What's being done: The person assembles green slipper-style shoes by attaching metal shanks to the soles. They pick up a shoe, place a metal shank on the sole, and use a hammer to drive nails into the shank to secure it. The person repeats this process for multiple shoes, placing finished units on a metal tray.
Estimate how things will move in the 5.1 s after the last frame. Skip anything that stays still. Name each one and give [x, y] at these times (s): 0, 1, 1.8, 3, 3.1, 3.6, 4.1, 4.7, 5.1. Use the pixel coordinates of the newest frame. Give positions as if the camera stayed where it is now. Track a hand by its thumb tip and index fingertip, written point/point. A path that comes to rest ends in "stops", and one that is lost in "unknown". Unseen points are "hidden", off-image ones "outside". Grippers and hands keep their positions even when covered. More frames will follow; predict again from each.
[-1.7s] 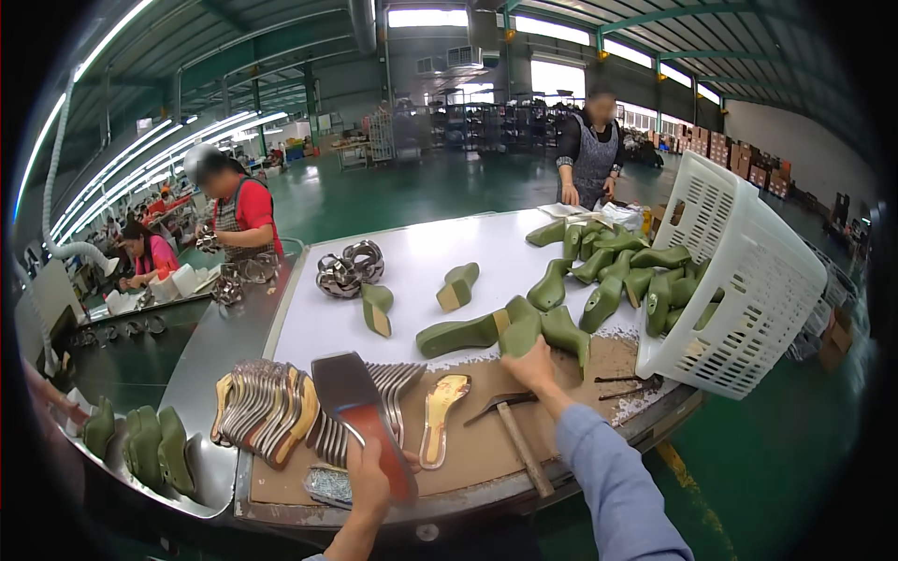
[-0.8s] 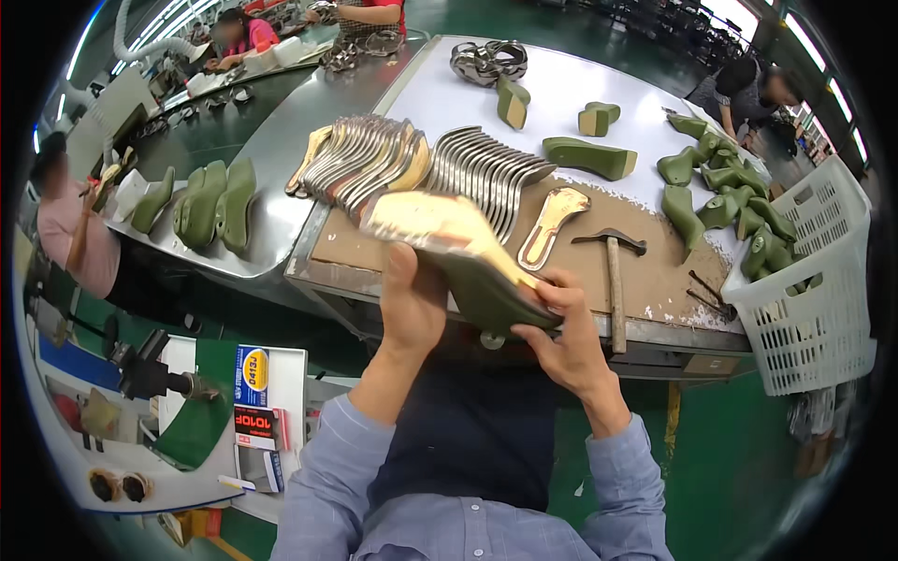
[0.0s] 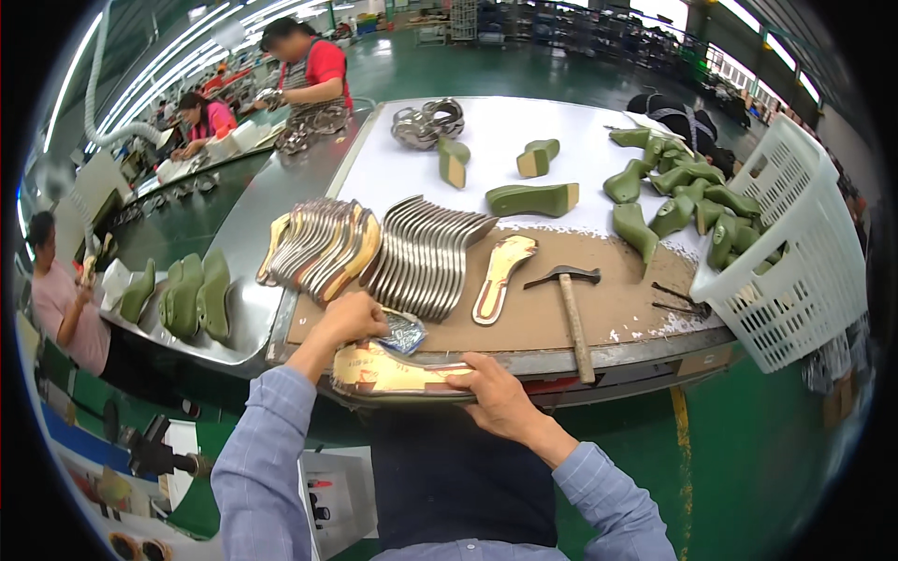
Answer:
wooden-handled hammer: [571, 311] [580, 298] [525, 360] [777, 288] [604, 334] [578, 303] [587, 298] [582, 300] [589, 310]
green shoe last: [410, 397] [414, 392] [415, 395] [417, 394] [417, 395] [420, 394] [237, 322] [224, 296] [224, 296]
left hand: [385, 332]/[379, 329] [469, 366]/[464, 360] [467, 377]/[462, 368] [452, 405]/[445, 367] [449, 403]/[443, 365] [447, 399]/[460, 356] [257, 346]/[237, 352] [260, 261]/[249, 254] [257, 234]/[254, 229]
right hand: [465, 401]/[456, 375] [591, 348]/[595, 322] [567, 422]/[564, 384] [711, 405]/[757, 325] [605, 405]/[629, 360] [605, 345]/[595, 320] [604, 337]/[601, 317] [598, 343]/[595, 327] [571, 245]/[583, 222]

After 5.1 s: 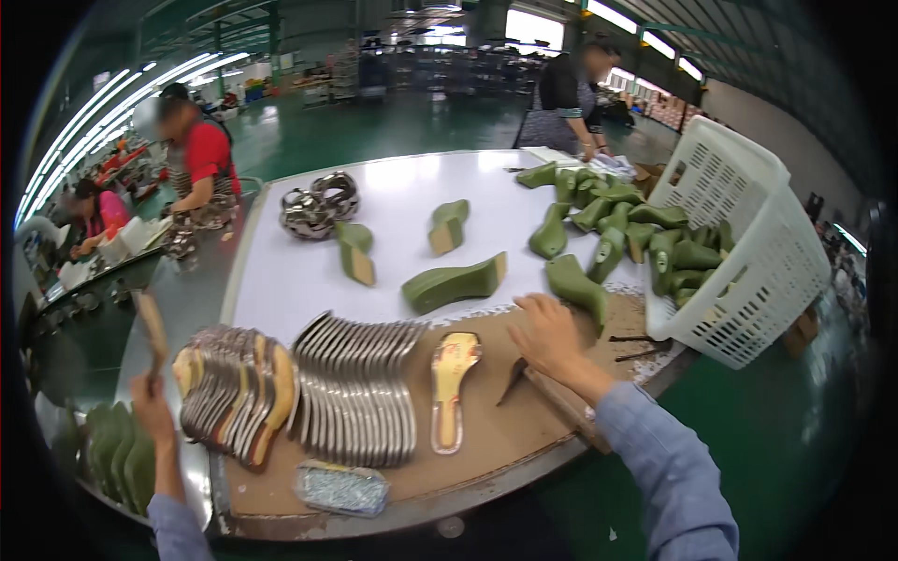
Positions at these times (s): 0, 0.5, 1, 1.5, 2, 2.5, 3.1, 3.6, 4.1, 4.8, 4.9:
green shoe last: [549, 233] [549, 233] [541, 233] [544, 268] [385, 541] outside [395, 554] [393, 556] [394, 559] [409, 554] [412, 554]
yellow and brown insole: [152, 334] [188, 410] [236, 477] [325, 489] [360, 484] [381, 550] [375, 535] [367, 537] [367, 539] [391, 539] [391, 539]
green shoe last: [577, 288] [538, 304] [515, 326] stops
left hand: [155, 379]/[150, 372] [218, 449]/[206, 412] [278, 530]/[288, 512] [348, 516]/[335, 490] [367, 546]/[411, 509] outside/[350, 527] [293, 539]/[284, 521] [344, 472]/[336, 465] [337, 470]/[327, 464] [443, 505]/[434, 502] [443, 505]/[435, 503]
right hand: [511, 328]/[519, 299] [569, 316]/[573, 293] [535, 221]/[568, 218] [534, 260]/[541, 244] outside/[431, 557] outside/[483, 538] [450, 537]/[430, 517] [448, 538]/[431, 518] [447, 538]/[428, 521] [580, 415]/[571, 391] [588, 414]/[580, 388]

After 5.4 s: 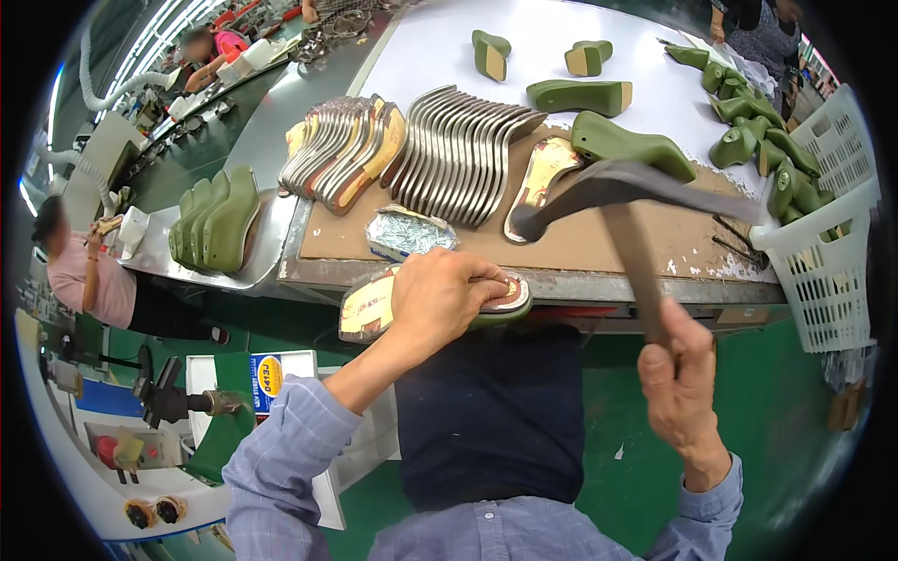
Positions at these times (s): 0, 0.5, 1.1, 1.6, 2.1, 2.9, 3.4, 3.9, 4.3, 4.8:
wooden-handled hammer: [634, 259] [635, 279] [570, 290] [562, 299] [650, 222] [647, 232] stops
green shoe last: [442, 316] [440, 314] [440, 316] [441, 321] [429, 280] [260, 209] [258, 222] stops
yellow and brown insole: [432, 299] [434, 296] [435, 298] [435, 304] [390, 296] hidden hidden hidden hidden hidden
green shoe last: [627, 144] [627, 144] [627, 144] [627, 144] [627, 144] [627, 144] [627, 144] [618, 136] [551, 278] [451, 281]
yellow and brown insole: [540, 182] [540, 182] [540, 182] [540, 182] [540, 182] [544, 182] [514, 192] [416, 223] [591, 348] [491, 326]
left hand: [499, 285]/[489, 280] [474, 322]/[470, 273] [477, 322]/[468, 277] [481, 322]/[467, 278] [449, 286]/[421, 212] [270, 227]/[242, 210] [535, 181]/[508, 170] [420, 239]/[430, 220] [519, 272]/[581, 275] [406, 282]/[471, 242]
right hand: [638, 358]/[650, 308] [635, 363]/[656, 318] [616, 359]/[619, 313] [607, 359]/[609, 313] [667, 272]/[666, 246] [520, 205]/[554, 207] [532, 211]/[530, 212] [663, 144]/[673, 142] [528, 158]/[550, 139] [484, 369]/[492, 298]

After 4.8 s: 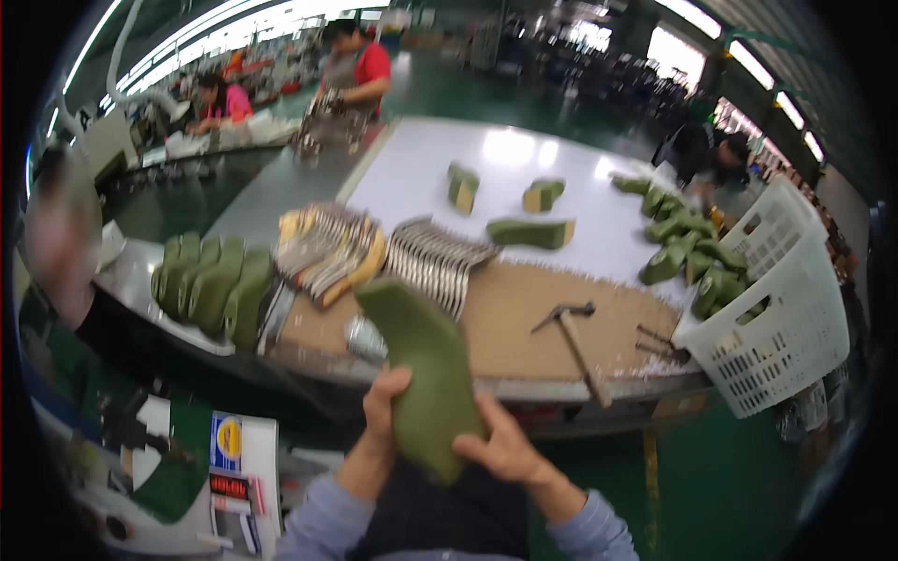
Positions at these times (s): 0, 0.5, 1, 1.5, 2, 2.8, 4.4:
wooden-handled hammer: [575, 344] [575, 344] [575, 344] [575, 344] [575, 344] [583, 365] [552, 347]
green shoe last: [425, 376] [399, 415] [401, 403] [401, 406] [405, 408] [406, 406] [400, 412]
yellow and brown insole: [456, 413] [390, 393] [394, 387] [394, 387] [407, 389] [414, 387] [399, 395]
left hand: [397, 371]/[444, 347] [337, 375]/[341, 357] [400, 338]/[391, 330] [390, 303]/[395, 297] [453, 384]/[449, 378] [464, 395]/[457, 387] [435, 419]/[440, 378]
right hand: [448, 444]/[455, 393] [453, 418]/[442, 379] [451, 419]/[437, 380] [451, 419]/[438, 378] [531, 377]/[549, 341] [584, 431]/[595, 391] [566, 396]/[569, 365]

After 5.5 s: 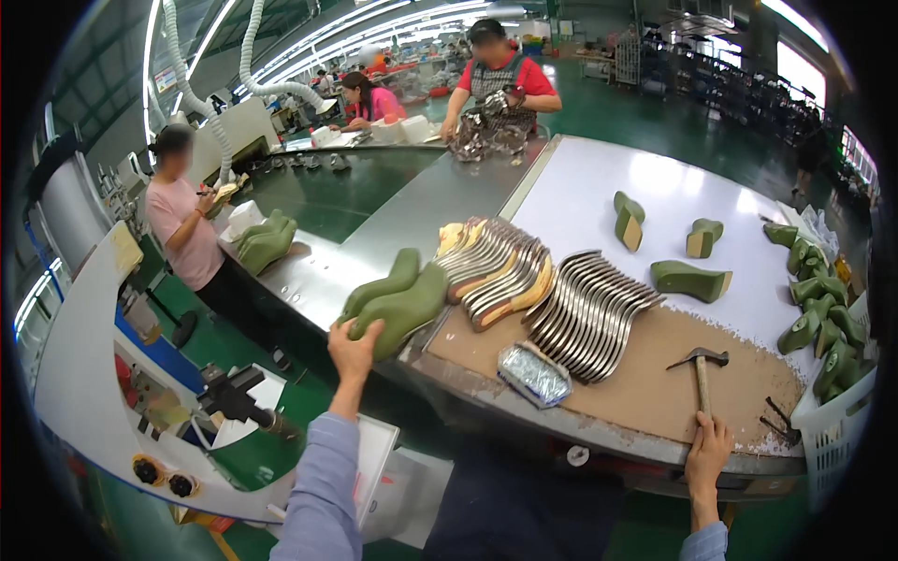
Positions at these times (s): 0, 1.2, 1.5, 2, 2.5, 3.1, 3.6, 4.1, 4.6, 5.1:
wooden-handled hammer: [703, 387] [697, 386] [693, 410] stops
green shoe last: [400, 311] [331, 270] stops
yellow and brown insole: hidden [380, 213] [412, 313] [388, 346] hidden hidden [378, 313] [380, 322] [381, 331] [383, 341]
green shoe last: [690, 280] [690, 280] [685, 276] [680, 327] stops
green shoe last: [703, 237] [703, 237] [703, 237] [693, 234] [649, 260] stops
green shoe last: [800, 331] [800, 331] [800, 331] [800, 331] [804, 312] [699, 288] stops
green shoe last: hidden [829, 360] [829, 360] [829, 360] [829, 360] [829, 360] [795, 332] [725, 299] stops
left hand: [377, 324]/[356, 320] [392, 225]/[396, 223] [402, 306]/[429, 308] [386, 335]/[398, 325] [363, 336]/[404, 329] [362, 320]/[397, 339] [363, 319]/[398, 338] [364, 316]/[396, 340] [361, 326]/[398, 315] [383, 324]/[406, 312]
right hand: [701, 429]/[702, 416] [701, 403]/[709, 391] [702, 287]/[711, 275] [696, 237]/[704, 231] [765, 279]/[783, 276] [802, 332]/[815, 333] [791, 357]/[801, 358] [805, 354]/[814, 344] [824, 389]/[833, 384] [812, 361]/[818, 349]

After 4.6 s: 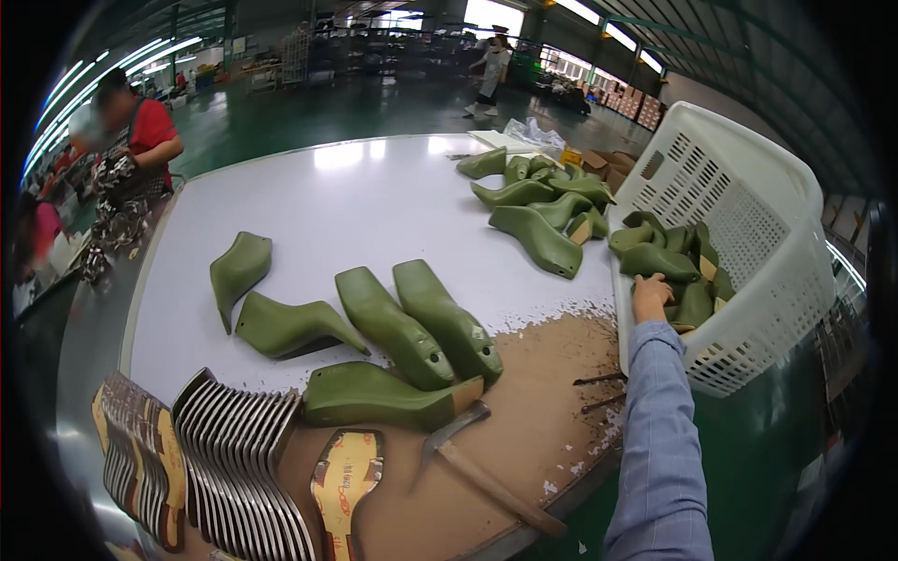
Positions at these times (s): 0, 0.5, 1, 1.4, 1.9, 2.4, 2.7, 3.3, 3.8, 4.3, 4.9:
wooden-handled hammer: [477, 477] [477, 477] [477, 477] [477, 477] [477, 477] [477, 477] [477, 477] [477, 477] [477, 477] [493, 469] outside
green shoe last: hidden [609, 264] [552, 368] outside outside outside outside outside outside outside outside
right hand: [637, 286]/[644, 274] [609, 282]/[608, 264] [581, 367]/[588, 340] outside outside outside outside outside outside [528, 507]/[517, 483] outside

